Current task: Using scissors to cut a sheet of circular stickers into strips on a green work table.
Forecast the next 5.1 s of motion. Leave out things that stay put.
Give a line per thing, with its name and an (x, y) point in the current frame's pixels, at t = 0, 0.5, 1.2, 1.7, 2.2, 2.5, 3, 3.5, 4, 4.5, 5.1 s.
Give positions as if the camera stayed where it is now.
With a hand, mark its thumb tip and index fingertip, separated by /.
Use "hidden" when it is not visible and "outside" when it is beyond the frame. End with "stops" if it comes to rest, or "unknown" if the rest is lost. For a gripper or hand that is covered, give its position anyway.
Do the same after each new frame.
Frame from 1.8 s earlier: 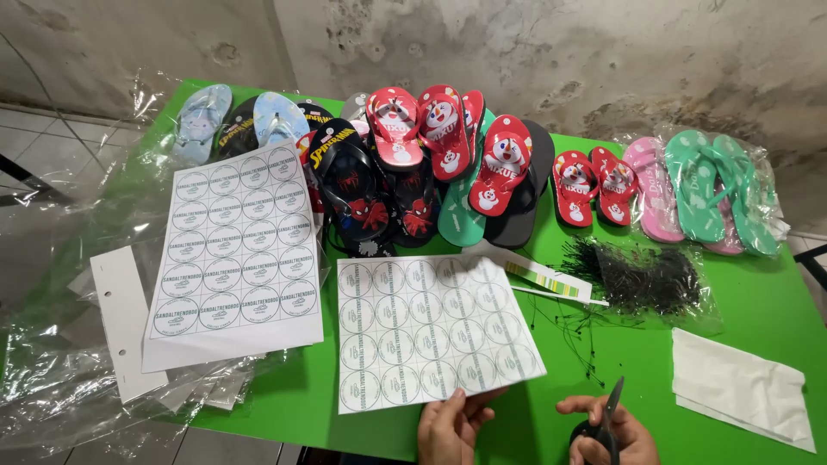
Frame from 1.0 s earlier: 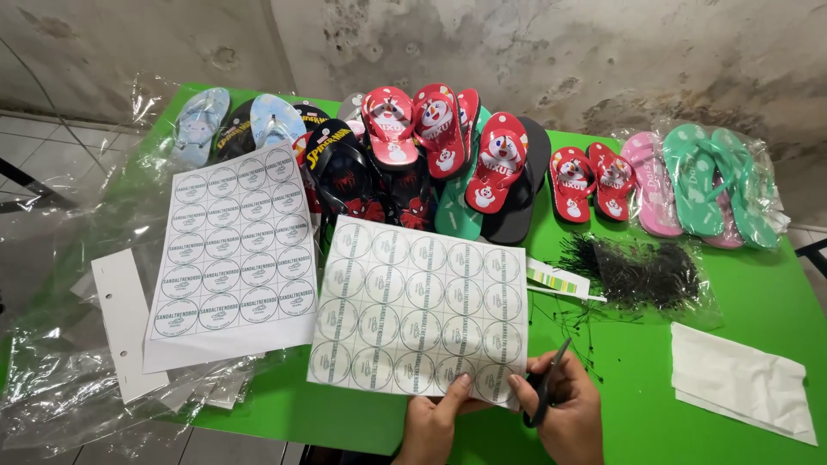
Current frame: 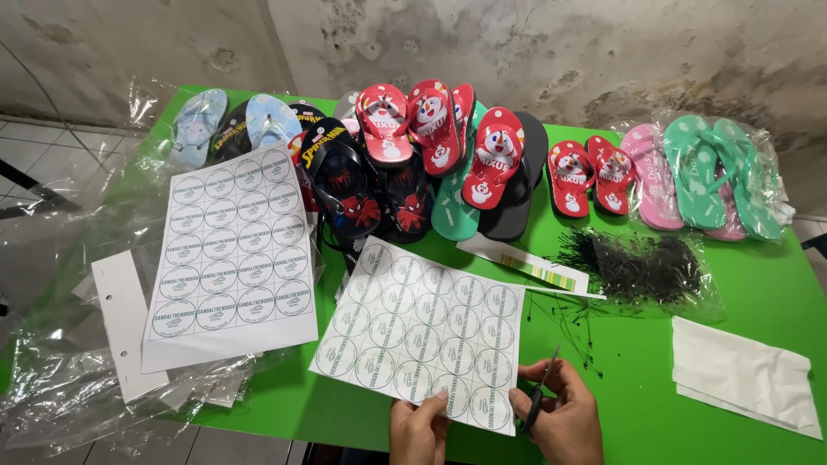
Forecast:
sheet of round stickers: (424, 333) (426, 331) (424, 343) (376, 331) (343, 338) (334, 345) (342, 345) (341, 329) (342, 333) (347, 323) (351, 322)
black-handled scissors: (536, 395) (538, 390) (549, 392) (530, 387) (491, 428) (483, 439) (483, 446) (486, 437) (482, 431) stops
left hand: (443, 393)/(424, 405) (449, 392)/(437, 376) (474, 400)/(433, 379) (455, 378)/(423, 349) (451, 382)/(432, 367) (448, 383)/(455, 384) (458, 391)/(458, 374) (457, 379)/(461, 382) (463, 384)/(452, 366) (471, 384)/(464, 366) (468, 384)/(469, 371)
right hand: (510, 394)/(525, 375) (509, 392)/(525, 377) (519, 386)/(538, 375) (501, 390)/(508, 366) (465, 443)/(467, 428) (458, 458)/(464, 445) outside/(464, 449) (459, 459)/(464, 444) (455, 452)/(460, 446) (460, 443)/(470, 446) (459, 446)/(471, 447)

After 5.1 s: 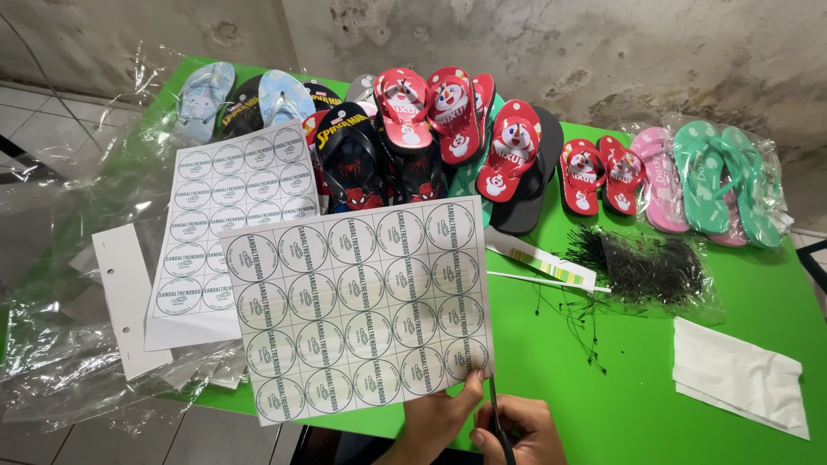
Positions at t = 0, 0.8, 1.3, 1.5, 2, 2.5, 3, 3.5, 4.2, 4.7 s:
right hand: (471, 433)/(480, 435) (471, 431)/(481, 433) (471, 430)/(482, 433) (471, 431)/(481, 433) (467, 428)/(474, 406) (476, 434)/(469, 417) (478, 441)/(478, 429) stops

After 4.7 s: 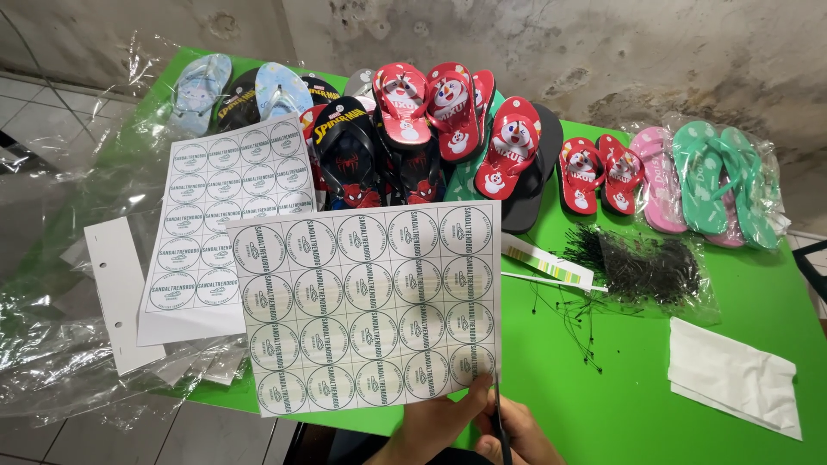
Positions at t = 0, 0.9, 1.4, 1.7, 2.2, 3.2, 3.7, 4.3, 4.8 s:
left hand: (486, 379)/(481, 368) (486, 376)/(472, 352) (487, 381)/(487, 365) (482, 376)/(477, 348) stops
right hand: (478, 445)/(471, 425) (480, 444)/(485, 432) (482, 445)/(478, 429) (483, 447)/(486, 432) (484, 447)/(486, 433) (484, 446)/(488, 432) (486, 447)/(492, 433) (487, 450)/(487, 433) (486, 446)/(480, 428)

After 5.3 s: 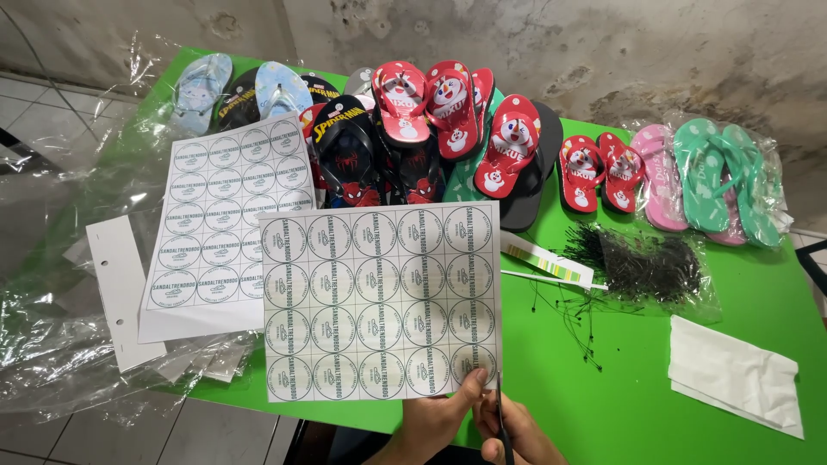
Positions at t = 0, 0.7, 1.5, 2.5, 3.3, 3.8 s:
right hand: (487, 447)/(488, 430) (485, 447)/(475, 425) (488, 451)/(471, 418) (490, 445)/(476, 423) (490, 444)/(485, 428) (492, 442)/(482, 428)

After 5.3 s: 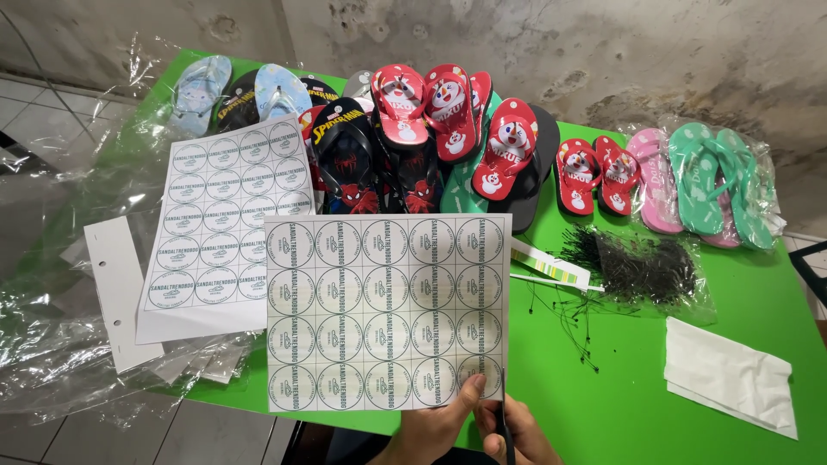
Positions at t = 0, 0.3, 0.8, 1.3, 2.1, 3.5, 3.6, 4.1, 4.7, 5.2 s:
left hand: (480, 379)/(473, 350) (481, 379)/(471, 345) (481, 378)/(473, 348) (483, 381)/(477, 353) (482, 380)/(477, 354) (478, 382)/(468, 352) (478, 383)/(470, 357) (477, 383)/(471, 363) (476, 383)/(475, 372) (477, 384)/(471, 364)
right hand: (490, 443)/(488, 431) (488, 443)/(492, 434) (490, 442)/(492, 433) (491, 441)/(490, 431) (489, 440)/(476, 423) (486, 440)/(465, 411) (487, 440)/(469, 417) (486, 440)/(463, 411) (487, 440)/(465, 415) (486, 439)/(458, 399)

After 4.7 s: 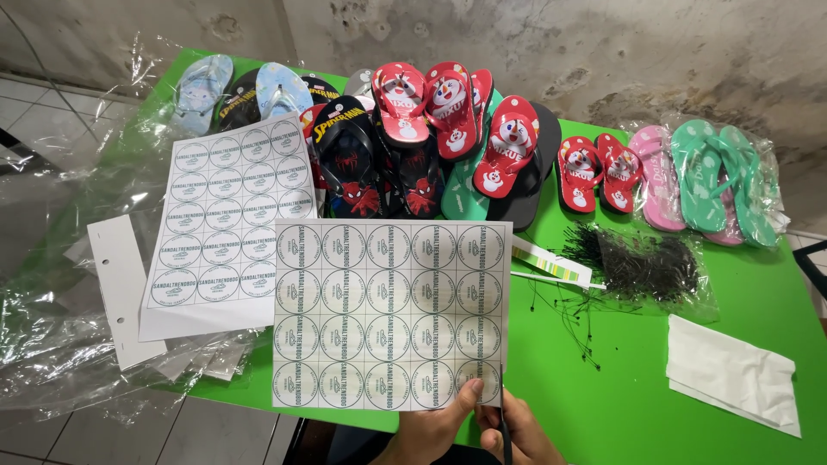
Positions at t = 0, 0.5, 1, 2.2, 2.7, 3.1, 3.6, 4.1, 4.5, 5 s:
right hand: (488, 437)/(466, 412) (487, 437)/(459, 396) (488, 436)/(461, 403) (488, 435)/(463, 405) (489, 436)/(461, 399) (490, 434)/(460, 391) (490, 433)/(461, 386) (490, 432)/(464, 375) stops

